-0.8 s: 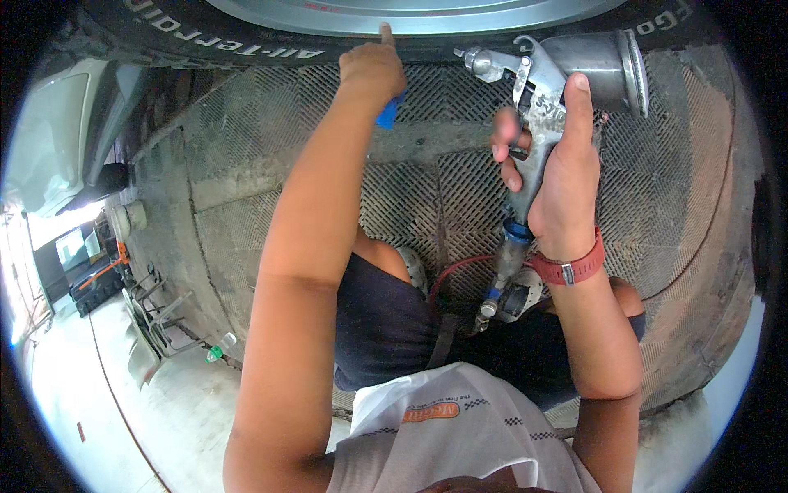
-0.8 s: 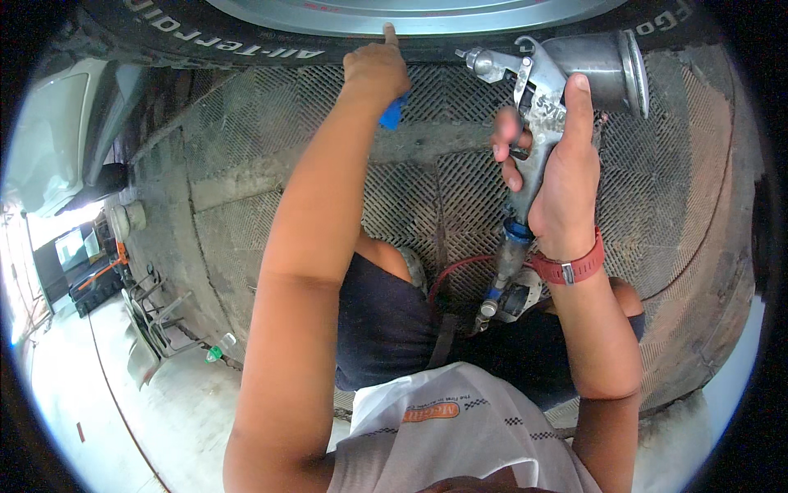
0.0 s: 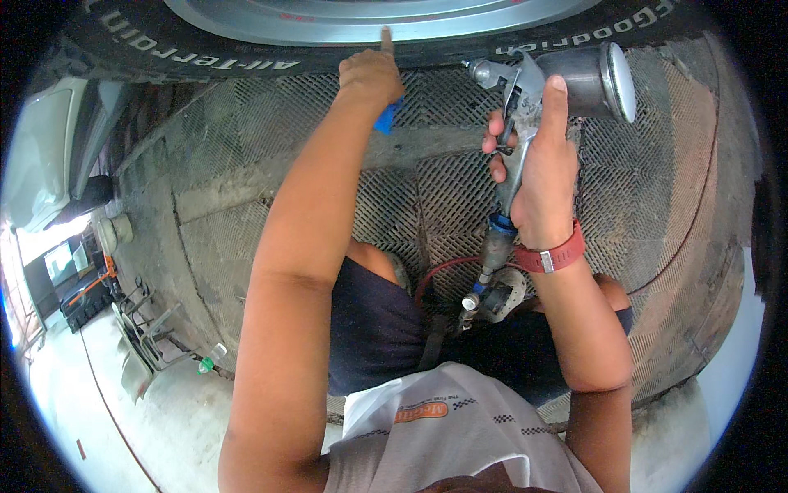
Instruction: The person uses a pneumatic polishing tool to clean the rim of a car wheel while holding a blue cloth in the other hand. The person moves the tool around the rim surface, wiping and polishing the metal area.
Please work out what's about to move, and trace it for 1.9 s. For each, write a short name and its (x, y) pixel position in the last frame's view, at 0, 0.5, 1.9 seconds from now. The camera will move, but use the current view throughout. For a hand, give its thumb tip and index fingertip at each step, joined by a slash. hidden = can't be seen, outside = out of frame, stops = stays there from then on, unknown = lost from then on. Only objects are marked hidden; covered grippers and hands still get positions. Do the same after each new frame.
silver pneumatic spray gun: (527, 108) (535, 106) (601, 259)
blue cloth: (385, 120) (403, 118) (400, 125)
left hand: (392, 86)/(384, 31) (408, 91)/(412, 36) (407, 97)/(422, 51)
right hand: (558, 79)/(501, 100) (572, 82)/(514, 98) (573, 252)/(578, 251)

